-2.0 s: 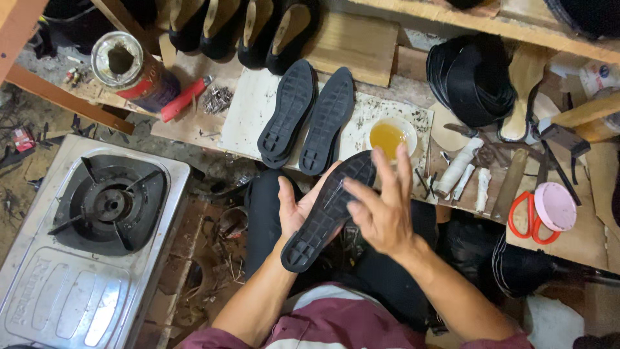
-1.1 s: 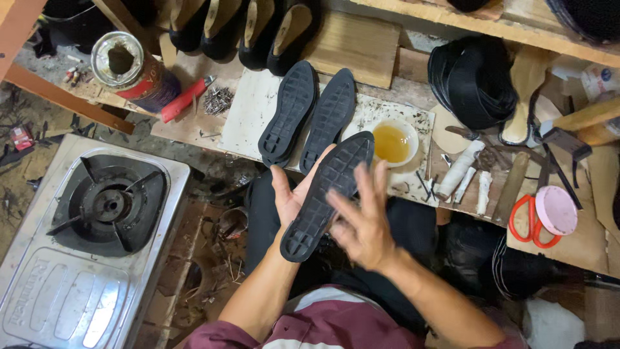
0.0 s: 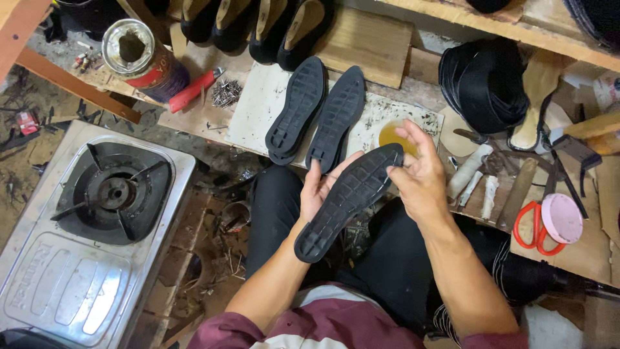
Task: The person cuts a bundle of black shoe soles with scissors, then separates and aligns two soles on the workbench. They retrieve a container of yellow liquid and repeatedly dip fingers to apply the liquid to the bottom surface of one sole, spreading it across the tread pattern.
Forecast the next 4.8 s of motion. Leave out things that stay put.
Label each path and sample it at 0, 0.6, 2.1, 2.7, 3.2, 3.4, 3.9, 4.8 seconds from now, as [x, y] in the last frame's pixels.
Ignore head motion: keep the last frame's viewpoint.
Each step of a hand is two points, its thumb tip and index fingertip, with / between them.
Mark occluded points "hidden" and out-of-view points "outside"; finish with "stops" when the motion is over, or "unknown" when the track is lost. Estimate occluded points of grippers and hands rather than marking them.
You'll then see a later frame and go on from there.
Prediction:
black rubber shoe sole: [348, 200] [323, 174] outside hidden hidden hidden hidden hidden
black rubber shoe sole: [337, 116] [337, 116] [337, 116] [337, 116] [345, 102] [340, 113] [335, 201] [328, 209]
left hand: [312, 158]/[363, 156] [298, 191]/[299, 171] unknown
right hand: [390, 169]/[406, 123] [368, 163]/[386, 119] [358, 186]/[364, 152] [362, 233]/[364, 199] [366, 233]/[370, 200] [363, 219]/[369, 185] [345, 206]/[363, 161] [391, 177]/[401, 155]

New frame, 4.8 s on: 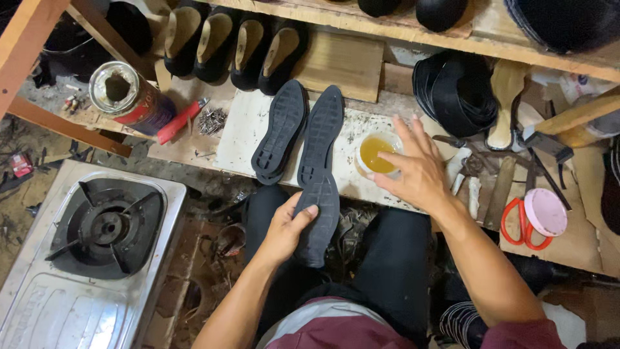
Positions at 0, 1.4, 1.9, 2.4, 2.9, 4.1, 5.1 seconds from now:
black rubber shoe sole: [318, 218] [332, 200] [327, 183] [326, 197] [336, 192] [334, 183] [327, 172]
left hand: [315, 210]/[322, 196] [325, 187]/[330, 167] [326, 189]/[327, 166] [323, 211]/[328, 182] [330, 211]/[337, 179] [333, 203]/[341, 170] [331, 183]/[329, 154]
right hand: [376, 182]/[383, 160] [369, 206]/[353, 203] [354, 213]/[359, 174] [382, 180]/[390, 167] [364, 211]/[348, 190] [369, 197]/[351, 193] [373, 207]/[358, 208]

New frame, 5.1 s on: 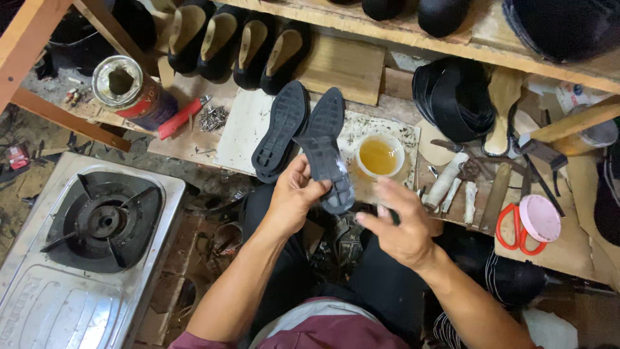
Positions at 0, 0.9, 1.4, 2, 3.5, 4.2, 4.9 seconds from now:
black rubber shoe sole: [327, 173] [336, 205] [330, 207] [343, 217] [328, 203] [330, 206] [335, 200]
left hand: [331, 184]/[329, 155] [338, 215]/[340, 191] [330, 205]/[332, 182] [343, 221]/[353, 193] [327, 215]/[337, 179] [331, 219]/[338, 186] [331, 215]/[343, 183]
right hand: [372, 208]/[357, 209] [369, 178]/[377, 152] [381, 182]/[390, 178] [387, 187]/[364, 175] [366, 215]/[357, 193] [377, 187]/[377, 167] [371, 219]/[362, 199]

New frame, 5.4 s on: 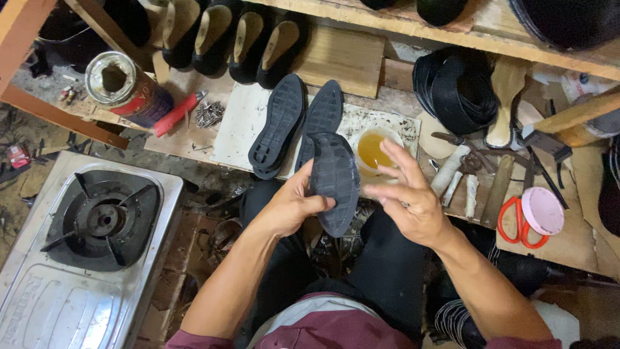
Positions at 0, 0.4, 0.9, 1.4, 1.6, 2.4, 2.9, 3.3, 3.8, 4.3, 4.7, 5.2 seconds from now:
black rubber shoe sole: [333, 182] [337, 174] [336, 166] [336, 160] [329, 157] [318, 221] [306, 223] [316, 217] [313, 218] [306, 210] [309, 206] [322, 183]
left hand: [332, 204]/[340, 164] [334, 202]/[342, 157] [338, 185]/[332, 139] [342, 180]/[334, 135] [339, 175]/[329, 134] [289, 184]/[327, 184] [256, 200]/[319, 181] [259, 194]/[328, 175] [261, 191]/[330, 175] [251, 185]/[319, 165] [253, 182]/[321, 160] [266, 157]/[331, 138]
right hand: [377, 201]/[364, 192] [380, 191]/[363, 183] [372, 197]/[360, 182] [375, 191]/[359, 182] [373, 199]/[356, 193] [371, 203]/[367, 158] [371, 172]/[381, 157] [366, 200]/[354, 181] [327, 219]/[325, 195] [369, 173]/[375, 164] [381, 163]/[380, 164] [336, 204]/[328, 180]

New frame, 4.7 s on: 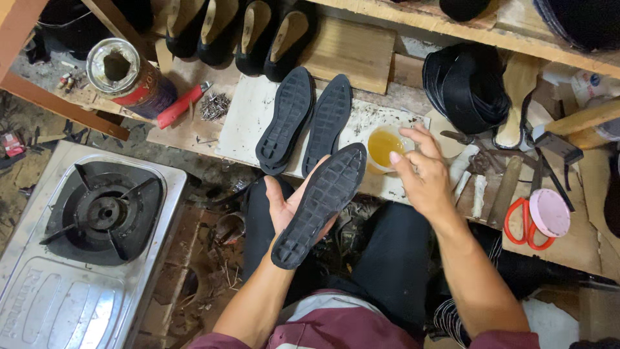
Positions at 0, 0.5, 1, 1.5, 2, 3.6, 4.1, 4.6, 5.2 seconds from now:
black rubber shoe sole: [319, 205] [332, 182] [330, 166] [329, 202] [321, 200] outside outside outside hidden
left hand: [261, 179]/[331, 158] [275, 154]/[342, 135] [274, 142]/[338, 123] [276, 167]/[344, 154] [267, 168]/[336, 150] outside outside outside [315, 187]/[309, 165]
right hand: [392, 162]/[390, 163] [347, 204]/[339, 179] [308, 243]/[305, 211] [346, 186]/[351, 167] [342, 211]/[341, 190] [367, 171]/[373, 136] [363, 185]/[367, 149] [358, 200]/[360, 166] [353, 257]/[353, 222]

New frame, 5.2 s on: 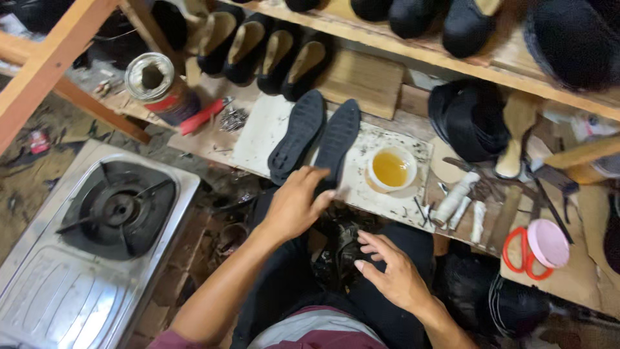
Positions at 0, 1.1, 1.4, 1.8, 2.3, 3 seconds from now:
black rubber shoe sole: [336, 141] [316, 227] [320, 225] [321, 233] [337, 242] [332, 210]
left hand: [328, 196]/[323, 176] [308, 218]/[316, 210] [314, 218]/[324, 207] [320, 213]/[331, 200] [340, 227]/[355, 207] [326, 189]/[334, 177]
right hand: [358, 265]/[360, 232] [340, 235]/[339, 203] [377, 196]/[390, 169] [390, 205]/[392, 201] [384, 210]/[369, 194] [368, 233]/[356, 225]

